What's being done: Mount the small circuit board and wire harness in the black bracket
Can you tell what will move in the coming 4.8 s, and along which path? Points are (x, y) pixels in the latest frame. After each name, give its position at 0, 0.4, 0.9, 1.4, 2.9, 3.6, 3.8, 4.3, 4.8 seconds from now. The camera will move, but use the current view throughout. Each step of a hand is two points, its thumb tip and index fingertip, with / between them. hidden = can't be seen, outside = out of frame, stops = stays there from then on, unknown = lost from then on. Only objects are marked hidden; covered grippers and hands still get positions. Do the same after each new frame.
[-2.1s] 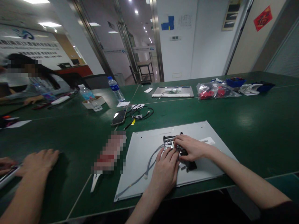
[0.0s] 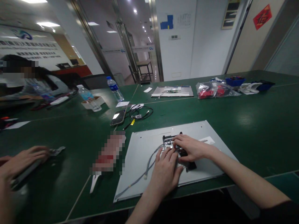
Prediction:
left hand: (181, 167)/(181, 157) (183, 167)/(182, 157) (182, 167)/(182, 156) (182, 167)/(182, 155) (181, 165)/(182, 167) (181, 166)/(182, 167) (181, 166)/(182, 167) (181, 165)/(181, 167) (179, 165)/(182, 160)
right hand: (180, 160)/(174, 149) (180, 165)/(174, 149) (179, 157)/(174, 150) (179, 158)/(173, 149) (176, 152)/(173, 151) (180, 147)/(176, 152) stops

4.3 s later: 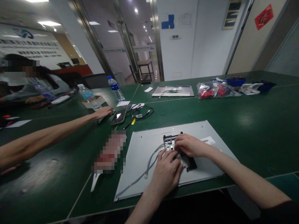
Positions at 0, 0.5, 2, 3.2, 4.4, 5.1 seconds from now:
left hand: (182, 165)/(182, 166) (180, 164)/(182, 160) (182, 166)/(183, 161) (182, 166)/(183, 158) stops
right hand: (180, 148)/(176, 151) (180, 147)/(175, 151) (181, 155)/(176, 151) stops

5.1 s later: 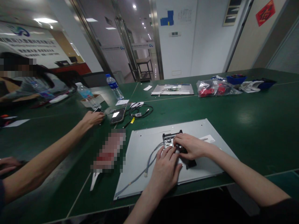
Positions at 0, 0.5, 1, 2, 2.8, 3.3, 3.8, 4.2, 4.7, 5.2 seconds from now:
left hand: (181, 165)/(182, 156) (180, 163)/(181, 166) (182, 165)/(183, 166) (184, 167)/(184, 169) (182, 165)/(183, 167) (183, 166)/(184, 167) (182, 166)/(184, 164) (178, 163)/(181, 154) (178, 162)/(181, 153) (178, 163)/(182, 155)
right hand: (180, 155)/(176, 149) (180, 155)/(176, 148) (180, 155)/(176, 148) (181, 155)/(176, 149) (181, 155)/(175, 149) (178, 153)/(176, 149) (176, 147)/(175, 148) stops

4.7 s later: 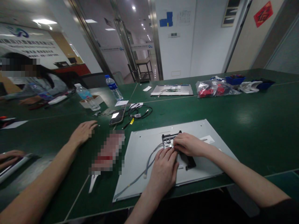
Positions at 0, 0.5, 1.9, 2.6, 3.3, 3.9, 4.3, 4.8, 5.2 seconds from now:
left hand: (177, 163)/(180, 153) (178, 164)/(181, 156) (180, 164)/(182, 162) (182, 165)/(182, 168) (180, 165)/(183, 162) (182, 167)/(183, 168) (184, 169)/(183, 172) (182, 167)/(184, 163) (183, 167)/(184, 167)

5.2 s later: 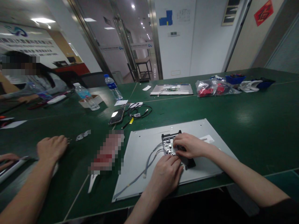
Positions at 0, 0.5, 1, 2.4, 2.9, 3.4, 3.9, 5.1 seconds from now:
left hand: (182, 167)/(184, 166) (182, 168)/(184, 169) (182, 167)/(183, 166) (182, 167)/(181, 166) (179, 165)/(180, 160) (179, 165)/(179, 159) (179, 165)/(178, 165) (179, 164)/(179, 160)

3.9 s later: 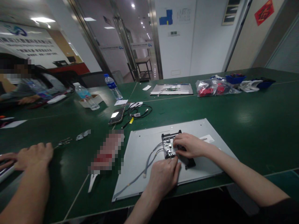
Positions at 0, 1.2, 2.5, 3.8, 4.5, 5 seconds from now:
flat grey display panel with black bracket and circuit board: (172, 157) (172, 157) (172, 157) (171, 155) (191, 147) (230, 137)
left hand: (179, 165)/(178, 164) (179, 164)/(179, 160) (179, 164)/(178, 164) (146, 177)/(140, 163) (167, 171)/(158, 154) (192, 166)/(191, 152)
right hand: (178, 152)/(176, 150) (178, 152)/(176, 150) (178, 152)/(176, 150) (191, 147)/(188, 143) (197, 155)/(195, 140) (184, 146)/(191, 143)

